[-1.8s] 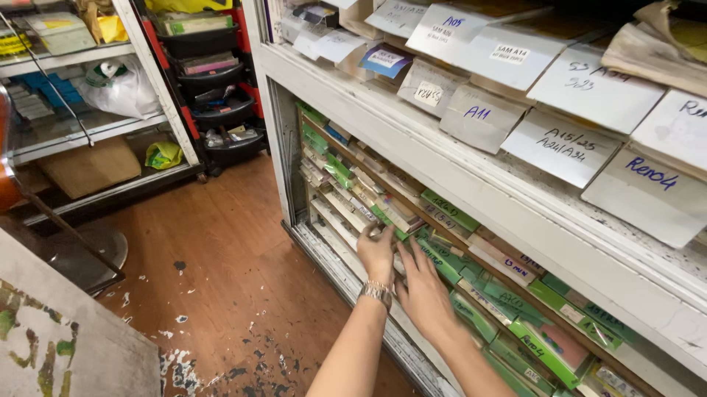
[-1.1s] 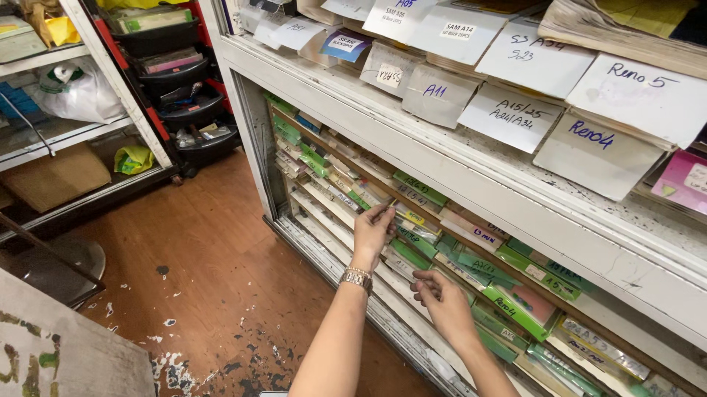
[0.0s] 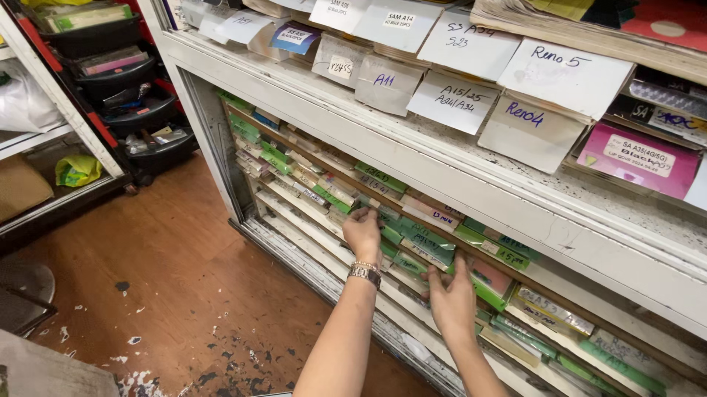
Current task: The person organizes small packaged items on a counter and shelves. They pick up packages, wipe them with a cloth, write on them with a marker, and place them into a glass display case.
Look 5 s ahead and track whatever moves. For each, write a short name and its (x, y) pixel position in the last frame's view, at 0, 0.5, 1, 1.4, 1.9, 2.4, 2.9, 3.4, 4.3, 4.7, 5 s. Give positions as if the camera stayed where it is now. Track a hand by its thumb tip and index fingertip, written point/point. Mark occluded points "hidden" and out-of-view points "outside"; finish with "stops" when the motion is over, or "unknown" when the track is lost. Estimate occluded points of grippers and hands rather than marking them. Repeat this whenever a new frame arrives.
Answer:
green box labeled Reno4: (489, 283) (489, 283) (489, 283) (489, 283) (484, 279) (501, 293) (493, 301) (585, 323) (562, 319) (562, 319) hidden
left hand: (374, 210)/(372, 210) (396, 228)/(378, 209) (362, 210)/(337, 199) (358, 216)/(336, 203) (457, 279)/(452, 264) (458, 279)/(454, 279) (439, 290)/(445, 283) (550, 304)/(544, 291) (423, 269)/(426, 256) (391, 271)/(397, 265) (369, 275)/(379, 271)
right hand: (432, 269)/(462, 255) (426, 274)/(466, 254) (428, 277)/(469, 252) (426, 281)/(466, 256) (490, 306)/(498, 275) (490, 327)/(506, 308) (510, 326)/(505, 313) (594, 346)/(578, 338) (465, 255)/(461, 255) (450, 283)/(457, 271) (431, 274)/(423, 260)

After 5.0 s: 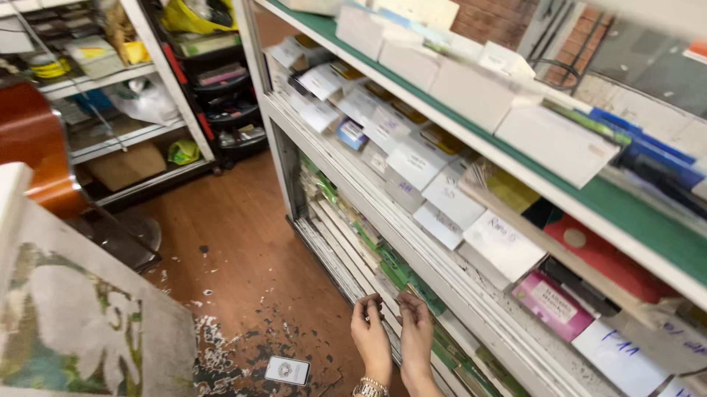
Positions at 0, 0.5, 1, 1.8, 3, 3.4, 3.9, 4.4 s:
left hand: (370, 301)/(376, 298) (287, 307)/(298, 313) unknown
right hand: (405, 306)/(403, 296) (380, 282)/(378, 265) outside unknown

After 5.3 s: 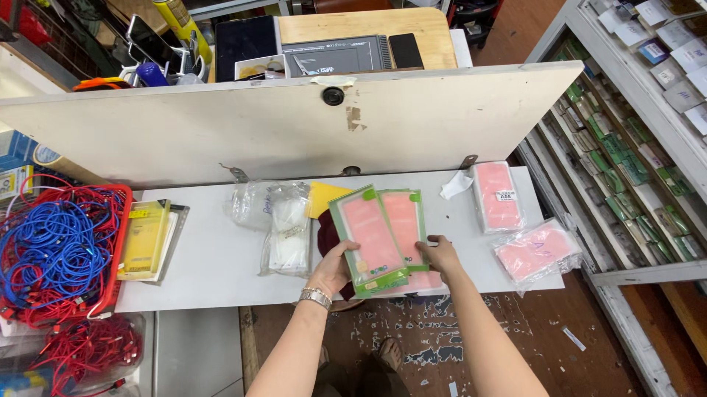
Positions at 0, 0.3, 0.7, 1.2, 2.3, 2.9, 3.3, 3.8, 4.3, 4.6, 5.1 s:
stack of green and pink packages: (368, 239) (347, 237) (340, 240) (340, 244) (369, 247) (488, 261) (622, 288) (706, 272) outside outside outside
green and pink box labeled A05: (404, 226) (417, 218) (438, 207) (402, 222) (438, 206) (554, 225) outside outside outside outside outside
green and pink box with white label: (389, 234) (389, 234) (389, 234) (400, 251) (414, 225) (510, 234) (665, 269) outside outside outside outside
left hand: (358, 244)/(366, 239) (337, 240)/(343, 237) (332, 243)/(336, 240) (331, 245)/(335, 243) (356, 244)/(360, 236) (503, 215)/(510, 221) (659, 245)/(651, 252) outside outside outside outside
right hand: (421, 245)/(431, 239) (441, 225)/(439, 223) (461, 221)/(456, 218) (404, 238)/(428, 232) (455, 216)/(446, 223) (582, 247)/(559, 248) outside outside outside outside outside

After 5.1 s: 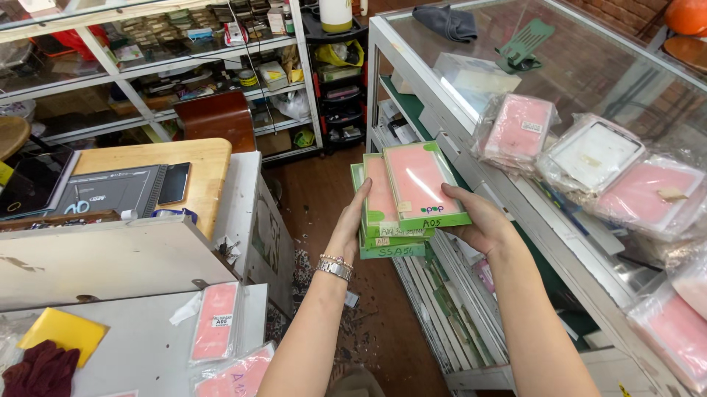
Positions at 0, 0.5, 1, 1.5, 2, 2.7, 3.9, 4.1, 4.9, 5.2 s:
stack of green and pink packages: (384, 218) (399, 131) (436, 87) (447, 64) (443, 70) stops
green and pink box labeled A05: (422, 185) (432, 93) (464, 68) (474, 56) stops
green and pink box with white label: (383, 198) (397, 106) (442, 64) (454, 43) (449, 52) stops
white case in clear bag: (590, 156) (590, 156) (590, 156) (590, 156) (590, 156) (581, 107) (603, 141) stops
clear bag of pink packs with sticker: (517, 131) (517, 131) (517, 131) (517, 131) (517, 131) (517, 131) (497, 132) (498, 132) (516, 128) (516, 129)
left hand: (369, 181)/(384, 192) (390, 89)/(402, 105) (441, 54)/(431, 66) (455, 46)/(450, 40) (535, 159)/(552, 139) (551, 108)/(555, 110) (479, 130)/(478, 130) (475, 133)/(481, 130) (476, 133)/(487, 121) (474, 134)/(485, 120)
right hand: (449, 185)/(436, 192) (449, 98)/(445, 99) (470, 83)/(487, 77) (472, 88)/(490, 74) (617, 134)/(623, 121) (596, 176)/(589, 171) (482, 150)/(507, 139) (479, 151)/(506, 140) (480, 160)/(509, 149) (477, 161)/(506, 150)

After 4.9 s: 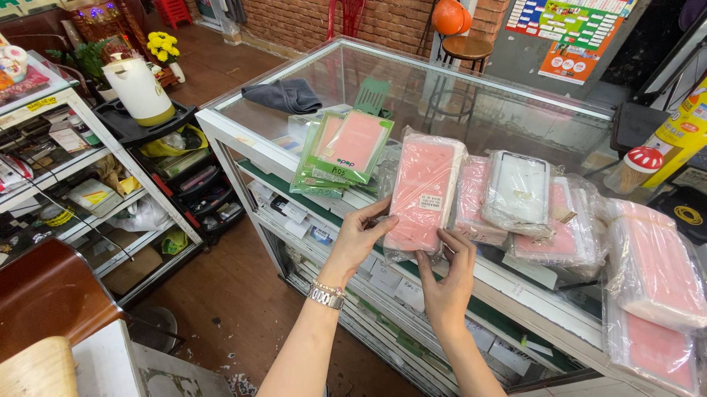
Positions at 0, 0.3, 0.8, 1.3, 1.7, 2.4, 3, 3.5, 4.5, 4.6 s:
green and pink box labeled A05: (353, 144) (353, 144) (353, 144) (353, 144) (358, 136) (343, 135) stops
clear bag of pink packs with sticker: (423, 194) (423, 195) (419, 204) (415, 199) (420, 204) (420, 204) (415, 198) (453, 251) (430, 310) (432, 311)
left hand: (395, 222)/(394, 199) (394, 223)/(392, 199) (400, 220)/(395, 206) (323, 197)/(324, 190) (308, 176)/(311, 175) (330, 177)/(340, 189) (402, 202)/(396, 193) (444, 280)/(408, 224) (412, 300)/(423, 277) (413, 296)/(424, 274)
right hand: (418, 253)/(440, 231) (416, 256)/(438, 234) (423, 250)/(441, 231) (372, 211)/(375, 180) (372, 166)/(366, 141) (368, 166)/(367, 132) (425, 217)/(441, 195) (474, 286)/(480, 252) (463, 299)/(456, 297) (470, 297)/(465, 298)

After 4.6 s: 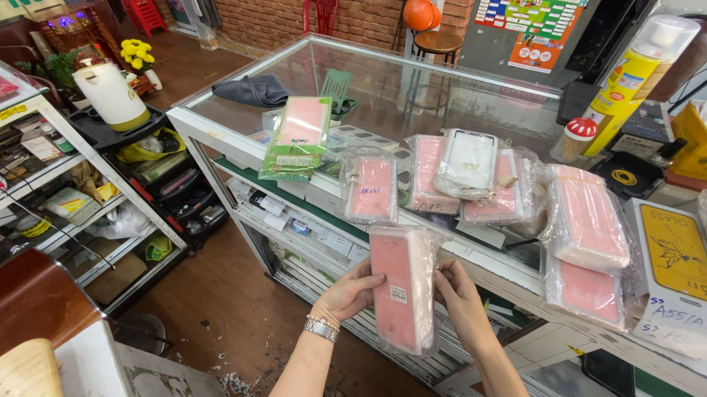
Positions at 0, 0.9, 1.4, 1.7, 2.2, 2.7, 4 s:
clear bag of pink packs with sticker: (402, 289) (418, 242) (408, 231) (397, 231) (388, 214) (389, 183) (372, 177)
pink pack with white edges: (370, 189) (370, 189) (370, 189) (370, 189) (349, 208) (354, 184) (277, 220)
left hand: (382, 274)/(394, 254) (396, 227)/(400, 207) (385, 213)/(384, 197) (362, 215)/(363, 194) (347, 199)/(355, 189) (350, 167)/(357, 170) (260, 183)/(255, 175)
right hand: (437, 273)/(432, 274) (483, 263)/(466, 252) (428, 223)/(430, 197) (413, 214)/(408, 202) (402, 194)/(398, 189) (408, 164)/(404, 165) (289, 223)/(301, 202)

